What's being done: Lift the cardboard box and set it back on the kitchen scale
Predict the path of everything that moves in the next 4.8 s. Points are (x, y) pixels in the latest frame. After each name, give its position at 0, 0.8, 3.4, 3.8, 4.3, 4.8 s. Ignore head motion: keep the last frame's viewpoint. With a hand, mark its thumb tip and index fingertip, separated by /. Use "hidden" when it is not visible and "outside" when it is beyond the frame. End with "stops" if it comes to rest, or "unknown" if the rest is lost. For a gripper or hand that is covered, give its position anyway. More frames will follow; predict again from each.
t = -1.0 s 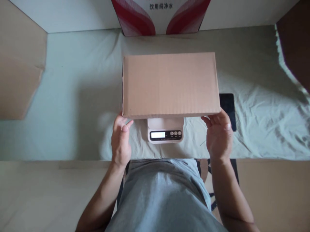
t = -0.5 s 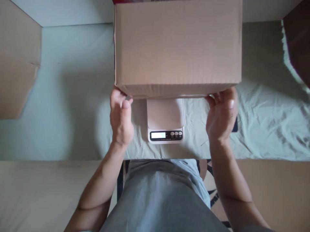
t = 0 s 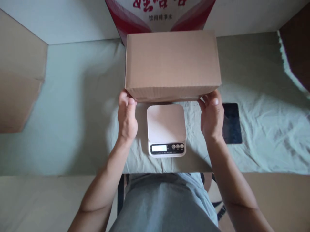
brown cardboard box: (172, 65) (170, 64) (167, 68) (167, 67) (179, 54) (173, 104)
left hand: (131, 96)/(132, 85) (127, 90)/(133, 82) unknown
right hand: (215, 95)/(205, 81) (219, 84)/(200, 79) (213, 92)/(197, 85) (214, 88)/(201, 86) (243, 102)/(214, 95) (229, 145)/(209, 128)

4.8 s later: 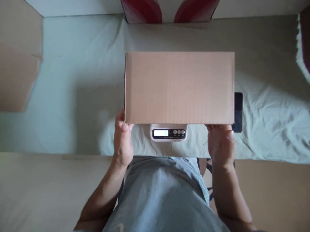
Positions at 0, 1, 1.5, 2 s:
brown cardboard box: (180, 88) (179, 89) (190, 43) (175, 49)
left hand: (124, 125)/(129, 106) (118, 130)/(124, 113) (119, 97)/(130, 84) (133, 79)/(138, 72)
right hand: (231, 130)/(212, 115) (237, 129)/(222, 110) (248, 93)/(221, 79) (212, 77)/(200, 71)

